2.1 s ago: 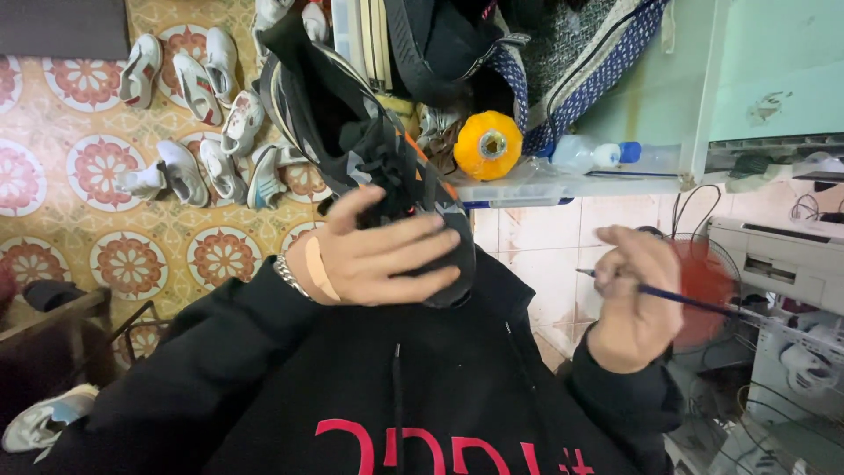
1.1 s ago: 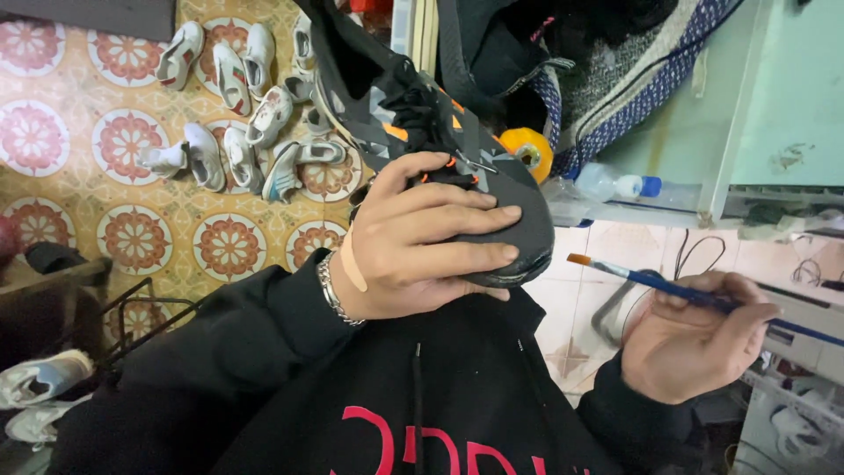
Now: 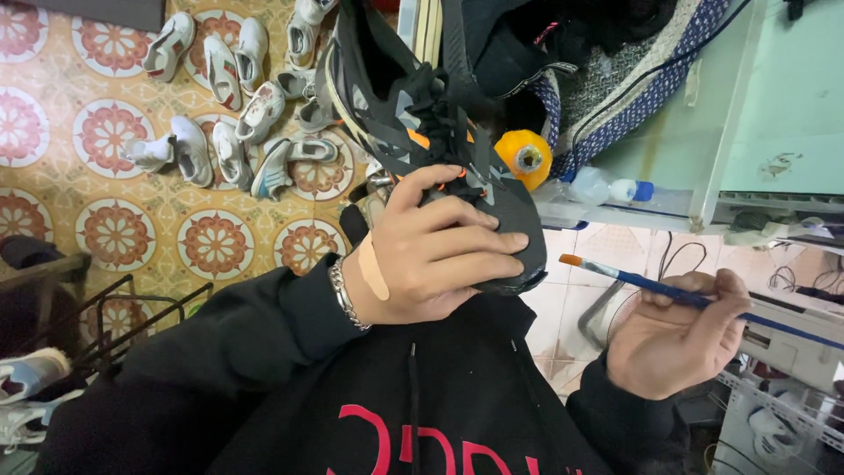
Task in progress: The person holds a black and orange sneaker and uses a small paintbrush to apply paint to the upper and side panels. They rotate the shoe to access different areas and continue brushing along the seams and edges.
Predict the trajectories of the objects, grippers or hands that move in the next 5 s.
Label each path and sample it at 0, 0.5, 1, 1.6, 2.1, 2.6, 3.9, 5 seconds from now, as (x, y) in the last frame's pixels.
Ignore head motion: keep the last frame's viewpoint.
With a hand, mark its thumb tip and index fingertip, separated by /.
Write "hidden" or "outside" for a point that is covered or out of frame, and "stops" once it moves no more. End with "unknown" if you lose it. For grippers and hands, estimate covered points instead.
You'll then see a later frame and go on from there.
black and orange sneaker: (438, 142) (412, 160) (556, 89) (647, 56) stops
black and orange sneaker: hidden outside outside outside outside (452, 217) (449, 191) (456, 189)
blue-handled paintbrush: (686, 297) (697, 301) (694, 299) (675, 319) (694, 303) (727, 268) (691, 292) (630, 151)
left hand: (490, 254)/(516, 262) (460, 277)/(480, 240) (581, 250)/(615, 193) outside outside (430, 245)/(469, 228) (459, 261)/(472, 259) (478, 329)/(507, 265)
right hand: (743, 299)/(719, 275) (726, 295)/(721, 288) (719, 295)/(715, 281) (706, 324)/(711, 321) (713, 314)/(716, 299) (757, 278)/(737, 243) (734, 306)/(743, 295) (577, 155)/(571, 129)

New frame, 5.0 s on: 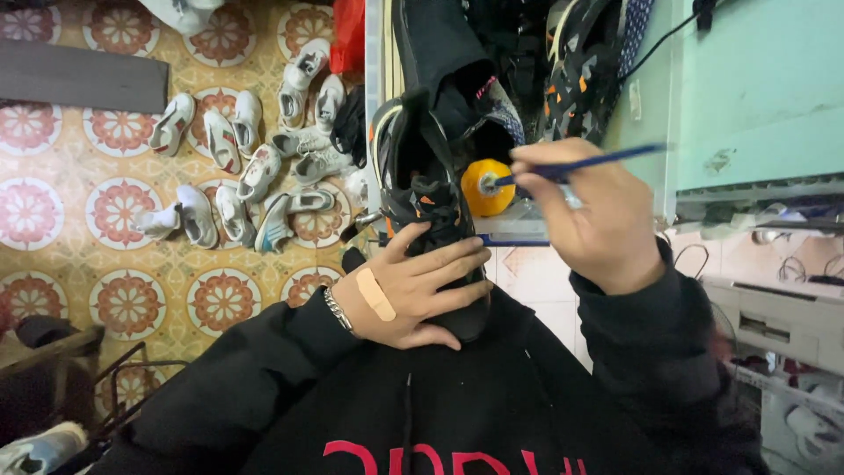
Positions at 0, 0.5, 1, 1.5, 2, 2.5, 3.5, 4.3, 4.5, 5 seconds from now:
black and orange sneaker: (429, 218) (433, 221) (392, 219) (381, 247) (390, 244) (452, 253) (499, 261) (499, 273) stops
blue-handled paintbrush: (570, 166) (509, 182) (672, 158) (663, 155) (646, 178) (673, 193) (658, 174) (657, 195) stops
left hand: (468, 345)/(487, 282) (443, 234)/(435, 205) (411, 231)/(420, 222) (379, 270)/(408, 251) (377, 270)/(387, 244) (430, 351)/(414, 251) (549, 174)/(549, 145) (526, 202)/(524, 161) (531, 199)/(537, 156) (517, 214)/(534, 144)
right hand: (525, 176)/(518, 154) (485, 183)/(481, 170) (635, 141)/(625, 141) (707, 138)/(682, 139) (668, 165)/(655, 166) (737, 203)/(721, 195) (693, 205)/(682, 193) (705, 209)/(690, 197) (704, 214)/(689, 203) (708, 209)/(690, 205)

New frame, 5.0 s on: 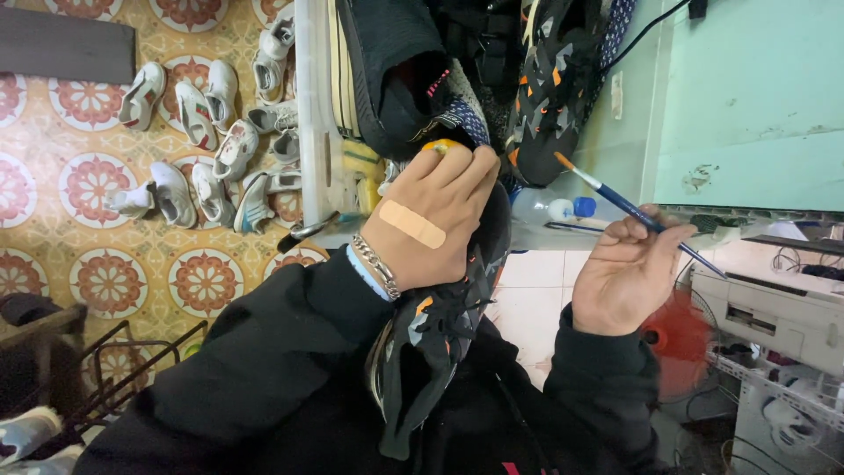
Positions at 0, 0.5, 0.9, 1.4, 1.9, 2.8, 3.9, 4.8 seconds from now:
blue-handled paintbrush: (636, 212) (643, 209) (637, 217) (646, 211) (657, 235) (643, 251) (635, 258) (633, 258)
left hand: (471, 234)/(491, 156) (474, 203)/(494, 173) (466, 212)/(497, 170) (479, 208)/(500, 177) (470, 193)/(495, 182) (521, 230)/(500, 191) (469, 218)/(465, 226) (495, 315)/(472, 275)
right hand: (685, 230)/(667, 223) (672, 227)/(676, 230) (661, 215)/(664, 220) (679, 210)/(672, 218) (688, 237)/(694, 243) (670, 251)/(672, 257) (661, 258)/(654, 269) (664, 259)/(654, 270)

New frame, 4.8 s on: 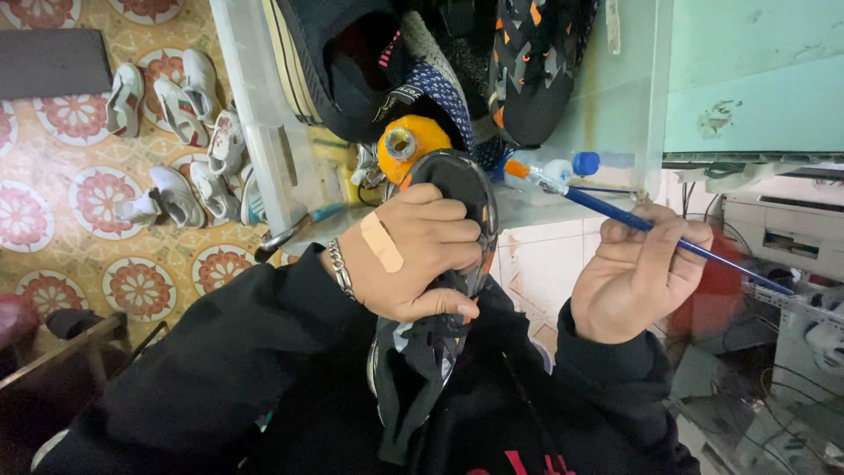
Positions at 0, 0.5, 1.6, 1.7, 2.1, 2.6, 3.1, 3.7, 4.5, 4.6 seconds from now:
blue-handled paintbrush: (640, 223) (634, 244) (628, 246) (618, 230) (630, 224) (626, 176) (636, 199) (641, 235) (622, 261) (626, 280)
left hand: (480, 315)/(456, 268) (467, 336)/(444, 273) (468, 334)/(438, 273) (469, 331)/(439, 274) stops
right hand: (676, 221)/(665, 235) (659, 237)/(611, 259) (632, 227)/(662, 238) (621, 214)/(644, 212) (632, 206)/(666, 218) (634, 151)/(666, 157) (652, 168)/(677, 180) (640, 204)/(676, 216) (601, 228)/(638, 238) (608, 248)/(627, 256)

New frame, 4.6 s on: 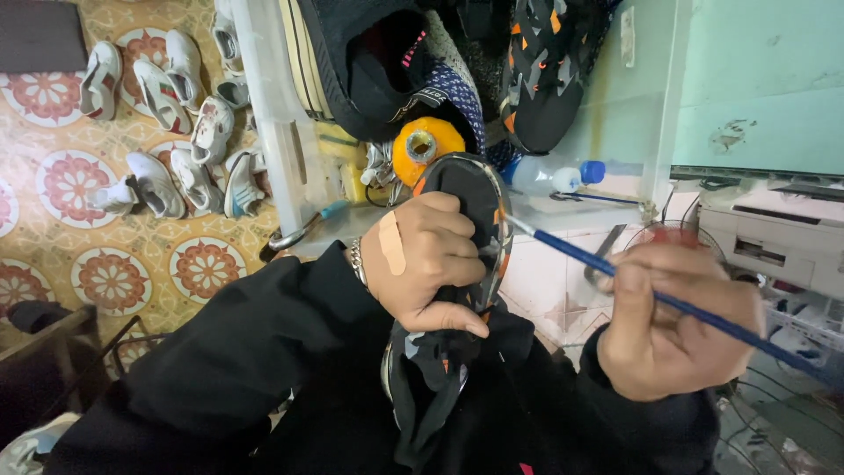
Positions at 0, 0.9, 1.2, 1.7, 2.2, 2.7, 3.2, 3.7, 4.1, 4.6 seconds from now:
black and orange sneaker: (444, 303) (342, 348) (338, 340) (339, 332) (337, 331) (335, 331) (344, 323) (340, 319) (342, 316) (345, 313)
blue-handled paintbrush: (653, 293) (593, 161) (538, 101) (461, 130) (539, 139) (584, 128) (598, 144) (613, 170) (595, 216) (530, 299)
left hand: (485, 336)/(456, 281) (358, 373)/(337, 319) (360, 363)/(324, 316) (375, 349)/(331, 310) (369, 336)/(336, 309) (317, 371)/(353, 300) (335, 371)/(368, 274) (337, 389)/(348, 278) (349, 385)/(341, 282) (359, 382)/(343, 280)
right hand: (636, 261)/(653, 270) (539, 128)/(599, 131) (445, 106)/(475, 102) (404, 141)/(426, 145) (487, 128)/(471, 121) (748, 90)/(687, 84) (682, 106)/(651, 128) (703, 153)/(685, 158) (665, 218)/(687, 200) (535, 311)/(565, 303)

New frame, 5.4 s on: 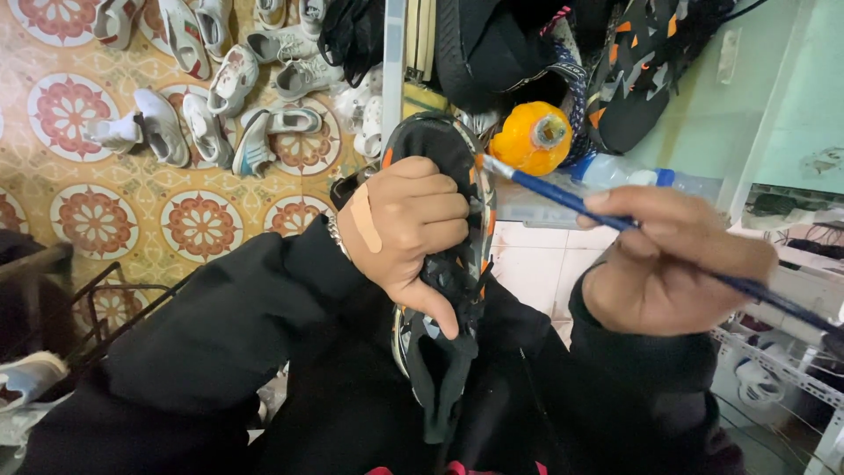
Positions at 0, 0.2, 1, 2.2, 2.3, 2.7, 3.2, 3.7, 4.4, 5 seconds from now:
blue-handled paintbrush: (646, 235) (642, 258) (629, 307) (636, 253) (641, 273) (642, 226) (650, 205) (658, 197) (725, 136) (736, 133)
right hand: (630, 235)/(663, 223) (595, 258)/(649, 247) (583, 305)/(621, 297) (595, 254)/(626, 241) (603, 265)/(641, 259) (617, 226)/(647, 218) (621, 194)/(651, 186) (620, 188)/(647, 178) (838, 129)/(800, 120) (703, 91)/(741, 88)

